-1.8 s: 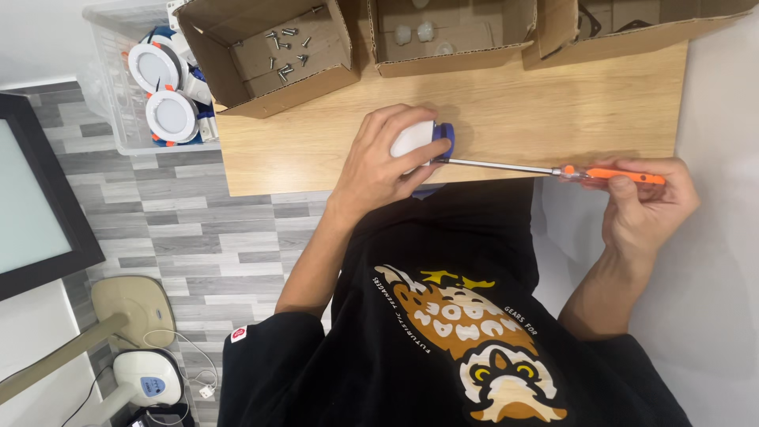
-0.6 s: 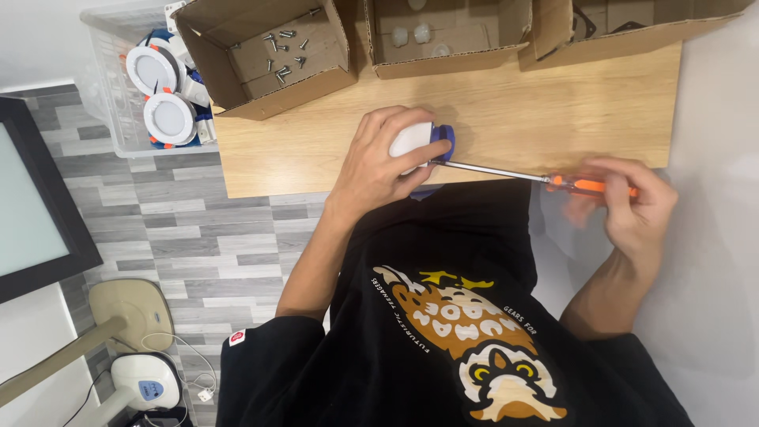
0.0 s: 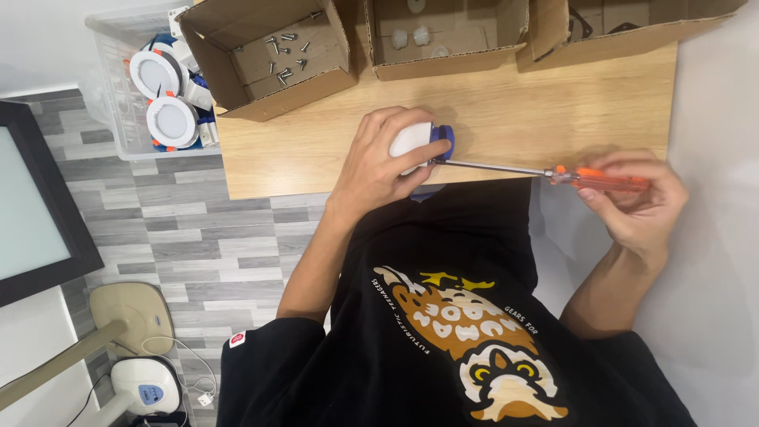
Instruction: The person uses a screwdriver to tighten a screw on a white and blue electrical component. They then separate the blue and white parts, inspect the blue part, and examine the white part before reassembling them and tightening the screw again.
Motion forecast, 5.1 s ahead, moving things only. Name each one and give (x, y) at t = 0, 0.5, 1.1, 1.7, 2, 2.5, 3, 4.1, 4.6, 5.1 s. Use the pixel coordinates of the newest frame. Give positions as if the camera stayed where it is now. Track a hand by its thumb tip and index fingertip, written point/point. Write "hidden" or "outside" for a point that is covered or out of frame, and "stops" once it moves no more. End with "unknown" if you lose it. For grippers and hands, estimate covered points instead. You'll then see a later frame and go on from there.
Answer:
right hand: (580, 190)/(609, 172) (593, 181)/(611, 157) (592, 169)/(598, 158) (602, 160)/(579, 169) (589, 182)/(594, 174) (600, 169)/(591, 182) (594, 202)/(604, 179) (591, 192)/(595, 184) (607, 171)/(589, 174) (611, 174)/(600, 165)

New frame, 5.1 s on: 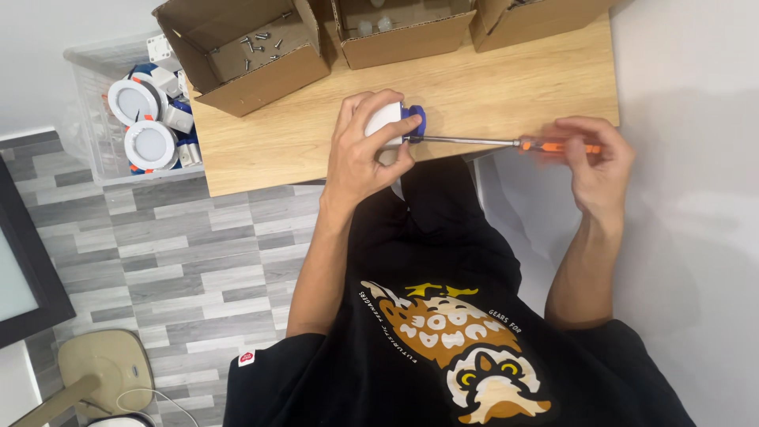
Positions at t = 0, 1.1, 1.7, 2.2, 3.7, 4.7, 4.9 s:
orange-handled screwdriver: (510, 142) (522, 144) (528, 150) (548, 142) (525, 139) (511, 150) (510, 152)
small metal screw: (407, 139) (410, 133) (397, 129) (247, 34) hidden hidden hidden
left hand: (404, 137)/(417, 121) (410, 138)/(417, 122) (401, 131)/(399, 126) (248, 31)/(238, 39) (414, 135)/(403, 121) (413, 139)/(413, 126) (414, 139)/(413, 127)
right hand: (569, 132)/(559, 127) (561, 160)/(575, 169) (569, 166)/(591, 177) (589, 155)/(605, 163) (593, 128)/(598, 126) (575, 139)/(568, 151) (558, 146)/(564, 141)

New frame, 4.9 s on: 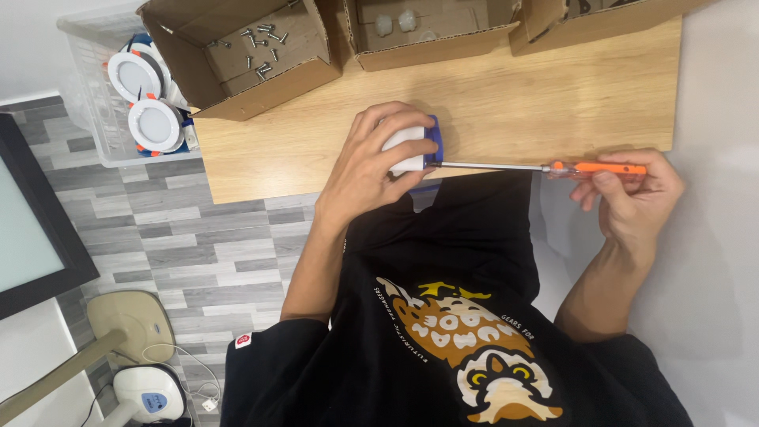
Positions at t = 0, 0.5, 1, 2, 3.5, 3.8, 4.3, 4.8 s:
orange-handled screwdriver: (541, 168) (542, 165) (538, 172) (544, 169) (548, 166) (547, 172) (551, 172) (558, 174)
right hand: (598, 168)/(606, 161) (588, 190)/(614, 172) (587, 177)/(601, 163) (584, 180)/(603, 169) (589, 179)/(618, 173) (612, 153)/(607, 153) (597, 184)/(611, 180) (593, 197)/(611, 222)

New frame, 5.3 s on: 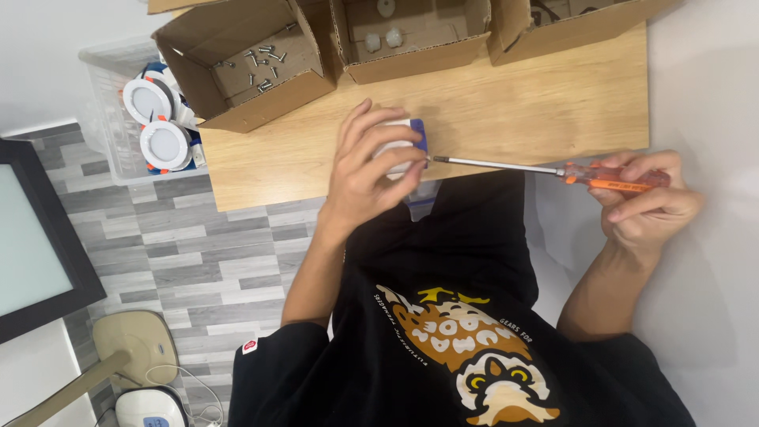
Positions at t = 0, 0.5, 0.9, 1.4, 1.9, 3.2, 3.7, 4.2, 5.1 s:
orange-handled screwdriver: (556, 172) (561, 134) (532, 125) (513, 121) (513, 120) (499, 145) (499, 145) (499, 145) (477, 113)
white socket base: (395, 145) (397, 152) (409, 155) (409, 144) (399, 149) (409, 139) stops
blue socket with flip lid: (419, 139) (425, 149) (427, 148) (431, 141) (416, 141) (661, 188) (397, 53) outside hidden
black rubber gasket: hidden hidden hidden hidden hidden (731, 126) outside hidden hidden
small metal screw: (426, 159) (268, 69) hidden hidden hidden hidden hidden hidden hidden
left hand: (426, 159)/(423, 158) (273, 58)/(250, 83) (446, 187)/(429, 111) (443, 175)/(434, 109) (426, 165)/(430, 120) (675, 247)/(665, 119) (433, 107)/outside outside unknown
right hand: (594, 192)/(610, 219) (593, 151)/(607, 172) (563, 133)/(576, 128) (542, 129)/(551, 123) (538, 135)/(549, 120) outside outside outside (489, 115)/(486, 107)

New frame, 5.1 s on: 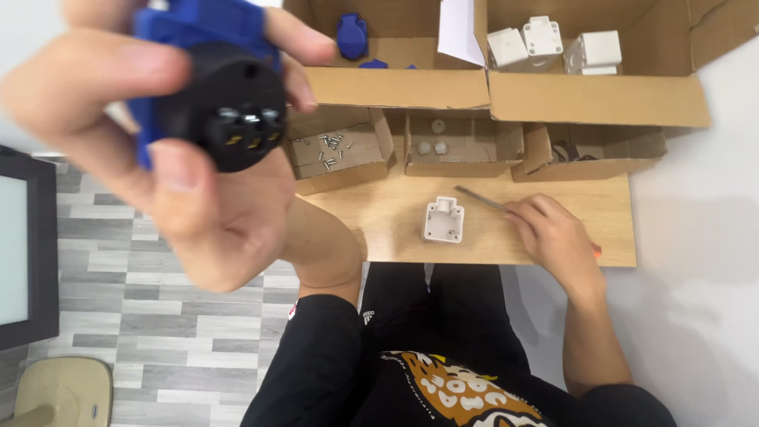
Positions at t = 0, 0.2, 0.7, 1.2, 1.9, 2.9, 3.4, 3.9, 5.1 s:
orange-handled screwdriver: (512, 211) (539, 207) (592, 134) (558, 87) (637, 52) (717, 76) (683, 60) (651, 87) (651, 66)
blue socket with flip lid: (213, 85) (263, 83) (385, 43) (398, 43) (456, 35) (474, 50) (468, 38) (431, 47) (452, 25)
left hand: (182, 138)/(159, 63) (253, 122)/(256, 49) outside/(423, 11) outside/(449, 24) outside/(494, 22) outside/(502, 24) outside/(503, 22) outside/(469, 19) outside/(485, 3)
right hand: (510, 215)/(507, 209) (540, 213)/(526, 197) (547, 117)/(534, 108) (542, 87)/(508, 95) (577, 63)/(521, 76) (553, 77)/(526, 101) (549, 66)/(513, 88) (575, 88)/(514, 90) (576, 75)/(494, 86)

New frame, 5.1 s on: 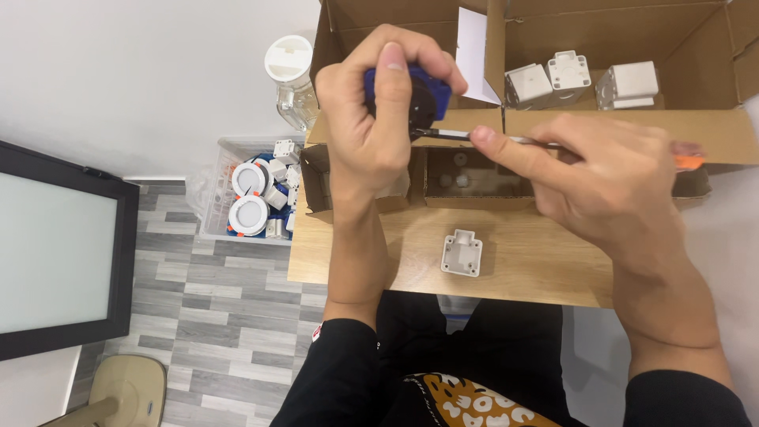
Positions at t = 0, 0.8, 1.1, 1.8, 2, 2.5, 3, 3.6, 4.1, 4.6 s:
orange-handled screwdriver: (557, 146) (638, 125) (661, 130) (627, 171) (624, 159) (716, 159) (713, 104) (620, 165) (728, 113) (630, 183)
blue socket with flip lid: (410, 98) (448, 74) (472, 81) (524, 96) (544, 95) (534, 110) (514, 108) (539, 109) (496, 118) (571, 106)
left hand: (395, 47)/(444, 76) (461, 115)/(463, 15) (512, 130)/(460, 15) (532, 153)/(580, 19) (514, 161)/(586, 10) (515, 89)/(589, 20) (492, 44)/(584, 17) (518, 85)/(587, 20) (468, 47)/(573, 35) (540, 139)/(565, 6)
right hand: (563, 123)/(478, 136) (616, 105)/(610, 86) (612, 112)/(620, 81) (519, 163)/(582, 77) (529, 137)/(584, 67) (652, 127)/(591, 92) (673, 80)/(581, 83) (512, 146)/(579, 83) (643, 117)/(583, 83) (539, 148)/(608, 84)

